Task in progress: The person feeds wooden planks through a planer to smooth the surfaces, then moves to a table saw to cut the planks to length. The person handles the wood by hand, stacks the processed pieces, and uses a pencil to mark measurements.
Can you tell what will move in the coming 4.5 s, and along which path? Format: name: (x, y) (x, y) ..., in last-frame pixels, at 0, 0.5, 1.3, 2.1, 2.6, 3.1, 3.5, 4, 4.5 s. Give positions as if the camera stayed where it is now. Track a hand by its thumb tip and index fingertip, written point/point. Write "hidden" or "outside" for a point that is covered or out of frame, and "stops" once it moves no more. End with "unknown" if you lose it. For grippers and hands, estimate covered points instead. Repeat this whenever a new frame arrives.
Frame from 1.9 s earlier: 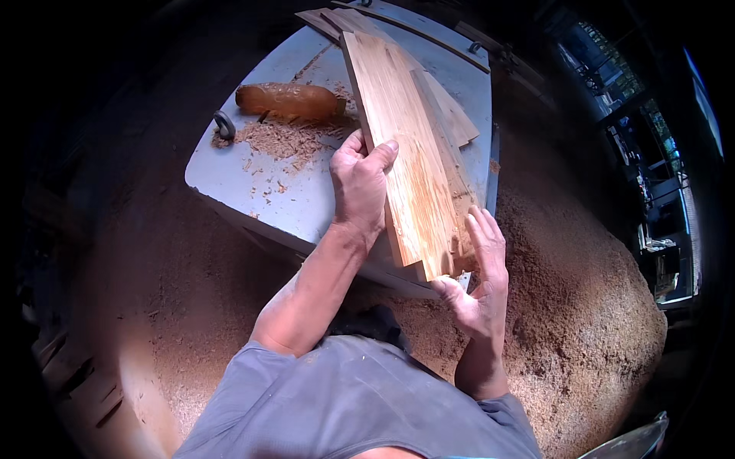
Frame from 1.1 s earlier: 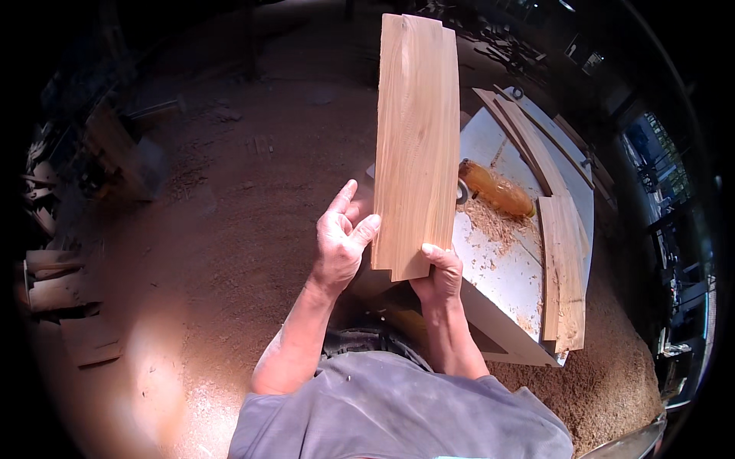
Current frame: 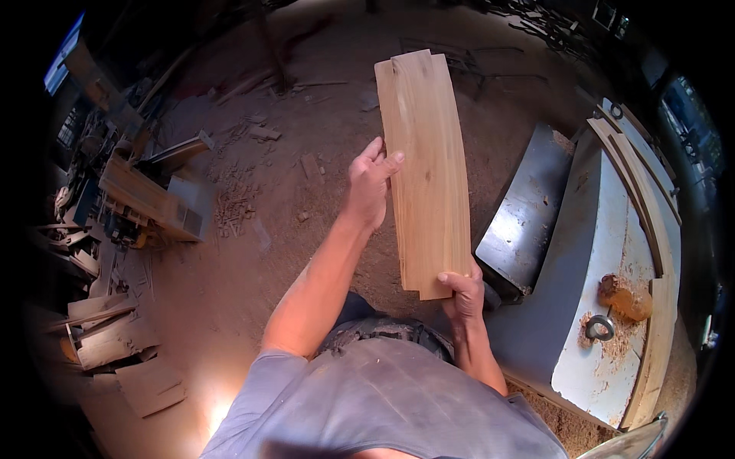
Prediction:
notched wooden plank with orange stain: (427, 170) (332, 107) (441, 114) (482, 158) (477, 136) (461, 151) (466, 169) (465, 172) (497, 184)
left hand: (402, 152)/(395, 134) (345, 122)/(358, 114) (450, 84)/(458, 91) (477, 161)/(491, 175) (483, 105)/(492, 107) (434, 127)/(441, 133) (428, 159)/(441, 166) (433, 151)/(443, 170) (474, 171)/(484, 164)
right hand: (441, 276)/(443, 242) (363, 225)/(382, 183) (419, 223)/(431, 217) (424, 194)/(435, 203) (475, 234)/(477, 240) (494, 235)/(507, 239) (447, 212)/(472, 198) (434, 207)/(461, 193) (424, 221)/(447, 217)

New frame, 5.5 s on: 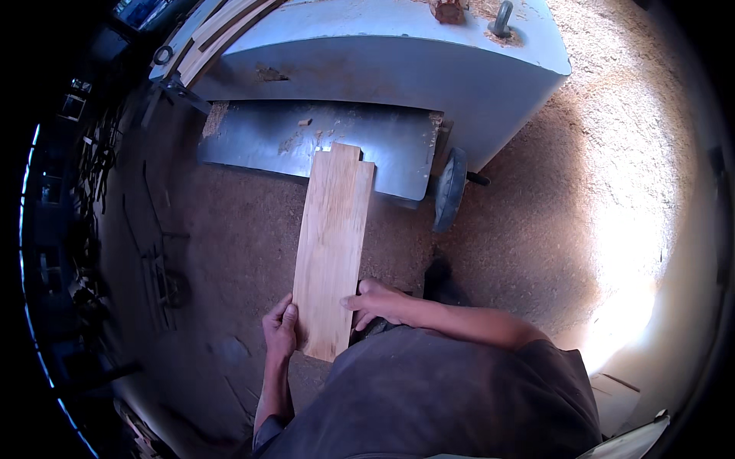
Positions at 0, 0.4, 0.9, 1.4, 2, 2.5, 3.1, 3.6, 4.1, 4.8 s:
notched wooden plank with orange stain: (334, 247) (354, 153) (359, 137) (363, 118) (373, 110) (373, 110) hidden hidden hidden hidden
notched wooden plank with dark streak: outside outside outside outside outside outside (459, 226) (332, 234) (327, 234) (312, 240)
left hand: (292, 304)/(293, 292) (323, 180)/(308, 166) (342, 152)/(322, 136) (326, 144)/(323, 133) (340, 139)/(324, 127) (340, 132)/(328, 121) (403, 291)/(415, 251) (335, 306)/(342, 283) (321, 288)/(326, 275) (344, 330)/(325, 310)
right hand: (340, 298)/(340, 295) (378, 226)/(380, 208) (551, 21)/(546, 13) outside outside unknown

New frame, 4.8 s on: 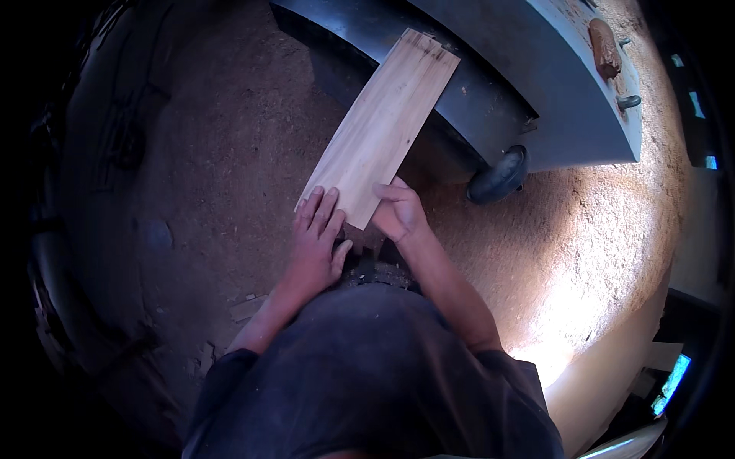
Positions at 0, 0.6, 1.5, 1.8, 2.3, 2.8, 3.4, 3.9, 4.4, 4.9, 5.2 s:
notched wooden plank with dark streak: (379, 129) (387, 138) (364, 154) (384, 146) (425, 86) (419, 85) (406, 72) (406, 61) outside stops
left hand: (344, 243)/(343, 209) (314, 222)/(315, 188) (302, 234)/(306, 213) (315, 189)/(307, 173) (409, 78)/(386, 63) (425, 67)/(424, 48) (443, 65)/(437, 47) (447, 69)/(434, 43) (446, 80)/(439, 54) (265, 239)/(260, 230) (258, 177)/(256, 167)
right hand: (377, 183)/(364, 162) (366, 203)/(362, 166) (362, 198)/(347, 187) (378, 185)/(370, 183) (435, 221)/(429, 215) (479, 221)/(476, 215) (507, 205)/(509, 198) (505, 186)/(518, 172) (490, 217)/(503, 210) (470, 189)/(486, 174) (402, 81)/(411, 64)

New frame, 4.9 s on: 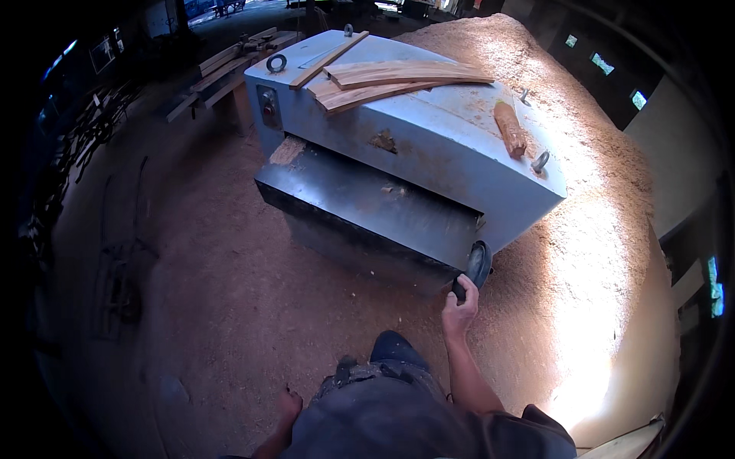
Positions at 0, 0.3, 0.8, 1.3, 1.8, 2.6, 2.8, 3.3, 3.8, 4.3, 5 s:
notched wooden plank with dark streak: (460, 91) (460, 91) (460, 91) (460, 91) (460, 91) (460, 91) (460, 91) (460, 91) (468, 105) (461, 99) (428, 23)
left hand: (297, 388)/(289, 381) (279, 337)/(273, 328) (194, 353)/(191, 352) (203, 303)/(202, 309) (183, 126)/(180, 126) (301, 102)/(305, 103) (355, 84)/(360, 85) (417, 77)/(426, 77) (456, 111)/(478, 115) (450, 105)/(471, 111) (426, 38)/(453, 34)
right hand: (455, 296)/(462, 281) (382, 241)/(384, 225) (235, 197)/(231, 188) (229, 149)/(229, 144) (250, 119)/(252, 115) (317, 33)/(316, 28) (324, 33)/(326, 27) (332, 36)/(341, 32) (336, 33)/(339, 34) (329, 37)/(329, 40) (335, 39)/(339, 36)

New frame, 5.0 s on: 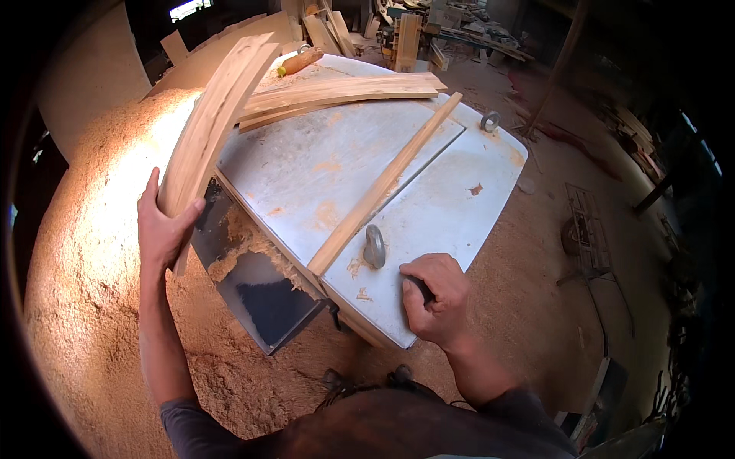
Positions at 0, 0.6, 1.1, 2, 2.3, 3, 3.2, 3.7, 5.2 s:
notched wooden plank with dark streak: (212, 132) (348, 100) (351, 107) (378, 148) stops
stack of long wooden planks: (339, 92) (339, 92) (337, 85) (270, 186) stops
left hand: (198, 202)/(158, 169) (323, 109)/(311, 74) (321, 103)/(324, 80) (252, 168)/(226, 125) (205, 324)/(180, 313) (329, 388)/(321, 371) (290, 418)/(278, 408) outside (390, 457)/(380, 456)
right hand: (417, 283)/(411, 271) (409, 290)/(406, 272) (415, 292)/(413, 271) (409, 282)/(405, 264) (408, 276)/(402, 262) (524, 208)/(525, 203) (528, 187)/(521, 196) (510, 151)/(496, 148) (518, 187)/(502, 178)

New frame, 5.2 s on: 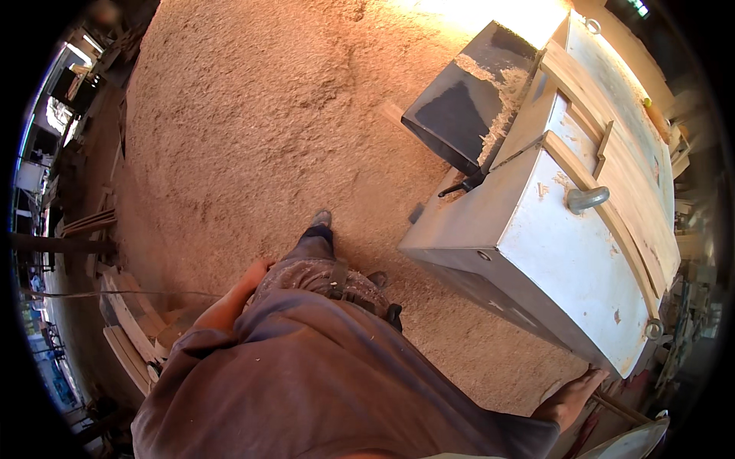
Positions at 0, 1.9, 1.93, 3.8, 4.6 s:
notched wooden plank with orange stain: (393, 111) (393, 111) (393, 111) (275, 189) (637, 171)
left hand: (280, 273)/(278, 263) (280, 231)/(284, 223) (283, 232)/(286, 224) (265, 179)/(277, 185) (478, 170)/(479, 108)
right hand: (606, 369)/(607, 353) (380, 192)/(378, 195) (380, 182)/(378, 184) (289, 222)/(286, 211) (678, 317)/(688, 295)

